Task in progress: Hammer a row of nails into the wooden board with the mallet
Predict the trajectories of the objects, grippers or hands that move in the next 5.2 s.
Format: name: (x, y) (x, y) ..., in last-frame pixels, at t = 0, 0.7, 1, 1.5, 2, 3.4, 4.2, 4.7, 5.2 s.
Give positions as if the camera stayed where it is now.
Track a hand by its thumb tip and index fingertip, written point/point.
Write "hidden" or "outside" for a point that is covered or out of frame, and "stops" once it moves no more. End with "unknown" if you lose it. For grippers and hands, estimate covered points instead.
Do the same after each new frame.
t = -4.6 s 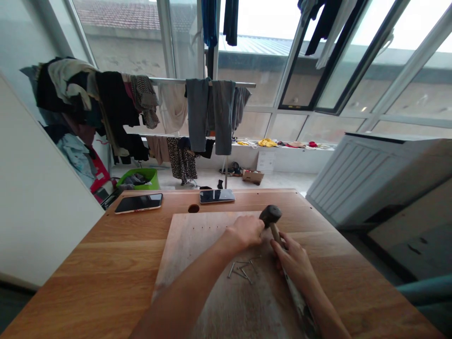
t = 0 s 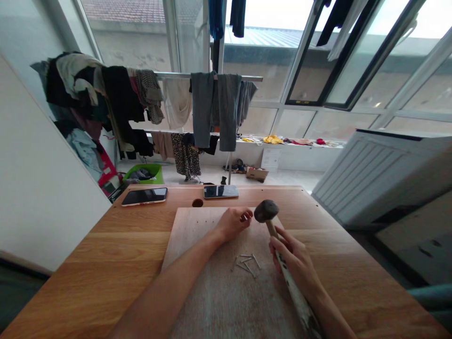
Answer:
rubber mallet: (281, 257) (276, 258) (280, 255) (287, 255) (285, 255) (267, 255) stops
steel nail: hidden hidden hidden hidden (259, 249) (239, 218) stops
steel nail: hidden hidden hidden hidden hidden hidden hidden (245, 259) (228, 213)
left hand: (249, 220)/(254, 219) (246, 223)/(254, 215) (250, 225)/(250, 218) (257, 268)/(256, 258) (256, 252)/(258, 249) (240, 222)/(245, 216) (239, 224)/(242, 213) (244, 265)/(242, 257) (227, 216)/(230, 211)
right hand: (271, 236)/(266, 225) (266, 238)/(260, 228) (271, 236)/(266, 225) (276, 233)/(274, 224) (275, 233)/(272, 225) (255, 235)/(250, 223) (252, 237)/(249, 225) (257, 233)/(254, 225) (256, 234)/(253, 224)

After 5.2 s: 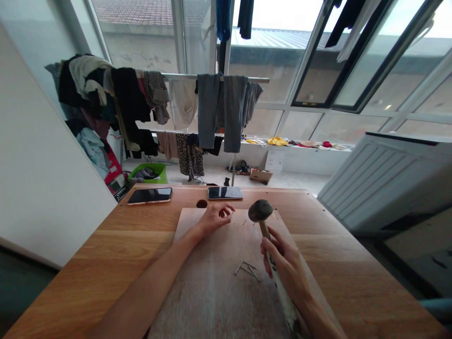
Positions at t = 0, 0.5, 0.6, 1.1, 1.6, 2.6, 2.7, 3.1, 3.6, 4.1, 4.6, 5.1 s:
rubber mallet: (273, 259) (269, 260) (268, 260) (265, 260) (261, 261) (274, 258) (275, 258) (273, 257) (267, 255) (248, 256) (248, 258) (261, 253)
steel nail: hidden hidden hidden hidden hidden (248, 262) (243, 246) (223, 219) (225, 219) (224, 219) (224, 220) hidden
left hand: (232, 217)/(235, 212) (232, 222)/(237, 221) (232, 223)/(237, 220) (233, 223)/(239, 213) (231, 223)/(239, 209) (247, 268)/(245, 260) (238, 251)/(238, 248) (218, 223)/(221, 225) (223, 223)/(226, 223) (223, 224)/(225, 223) (221, 223)/(224, 224) (233, 243)/(234, 237)
right hand: (263, 237)/(258, 226) (258, 238)/(255, 226) (258, 239)/(255, 227) (255, 239)/(249, 227) (252, 240)/(244, 225) (265, 234)/(259, 228) (266, 234)/(260, 226) (264, 234)/(259, 225) (257, 233)/(251, 226) (238, 236)/(236, 223) (239, 237)/(235, 225) (253, 229)/(250, 221)

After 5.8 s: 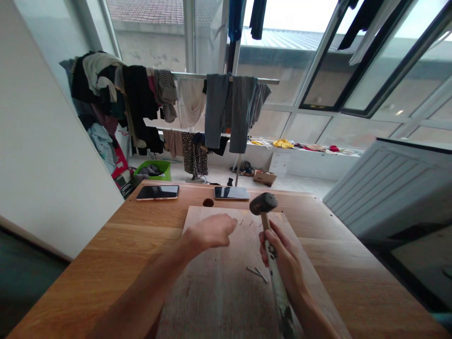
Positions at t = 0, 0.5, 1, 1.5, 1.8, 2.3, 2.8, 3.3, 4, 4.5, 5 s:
rubber mallet: (272, 254) (269, 255) (258, 258) (251, 262) (251, 262) (278, 254) (277, 254) (272, 254) (271, 254) (254, 254) (241, 259)
steel nail: (233, 232) (228, 216) (226, 219) stops
steel nail: hidden hidden hidden hidden hidden (252, 270) (242, 255) (216, 216) (218, 219) stops
left hand: (224, 239)/(231, 238) (223, 221)/(232, 220) (224, 224)/(228, 218) (224, 224)/(229, 217) (224, 223)/(228, 218) (242, 249)/(243, 242) (235, 261)/(234, 259) (212, 220)/(214, 221) (215, 220)/(219, 224) stops
right hand: (265, 229)/(260, 222) (261, 229)/(256, 222) (249, 237)/(245, 223) (241, 240)/(236, 226) (242, 241)/(235, 227) (270, 228)/(263, 222) (269, 227)/(264, 226) (265, 229)/(259, 226) (263, 229)/(256, 224) (242, 230)/(235, 220) (231, 236)/(226, 223)

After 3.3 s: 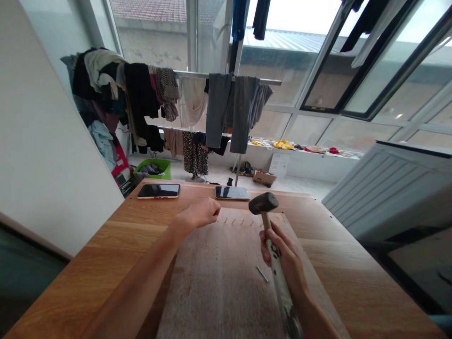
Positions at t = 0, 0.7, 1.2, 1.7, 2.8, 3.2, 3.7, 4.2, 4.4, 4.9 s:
rubber mallet: (273, 254) (272, 254) (256, 253) (243, 258) (285, 247) (281, 246) (264, 244) (238, 251) (236, 254) (229, 259)
steel nail: (262, 274) (262, 274) (262, 274) (262, 274) (262, 274) (269, 269) (217, 219) (208, 218) stops
left hand: (213, 219)/(215, 221) (216, 220)/(220, 224) (218, 223)/(219, 222) (216, 222)/(218, 222) (259, 274)/(264, 264) (266, 273)/(263, 276) (215, 227)/(220, 225) (209, 221)/(212, 218) (209, 220)/(212, 218) (206, 221)/(211, 214)
right hand: (267, 229)/(260, 226) (264, 230)/(257, 225) (244, 229)/(237, 220) (233, 236)/(227, 223) (278, 224)/(277, 226) (275, 224)/(271, 227) (254, 219)/(250, 223) (229, 228)/(224, 220) (226, 231)/(221, 220) (218, 236)/(216, 222)

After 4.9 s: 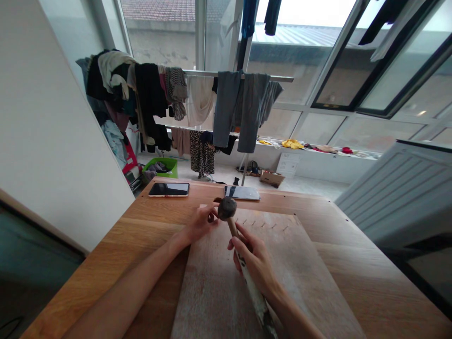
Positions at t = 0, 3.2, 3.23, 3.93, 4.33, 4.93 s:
rubber mallet: (243, 260) (253, 273) stops
steel nail: (218, 218) (202, 215) (202, 215) (202, 215) (202, 215) hidden
left hand: (217, 221)/(222, 214) (176, 263)/(184, 255) (174, 262)/(183, 255) (216, 192)/(214, 188) (218, 202)/(215, 200) (222, 210)/(220, 204)
right hand: (232, 236)/(228, 222) outside/(339, 318) outside/(339, 318) (288, 186)/(285, 179) (256, 202)/(256, 192) (252, 206)/(252, 195)

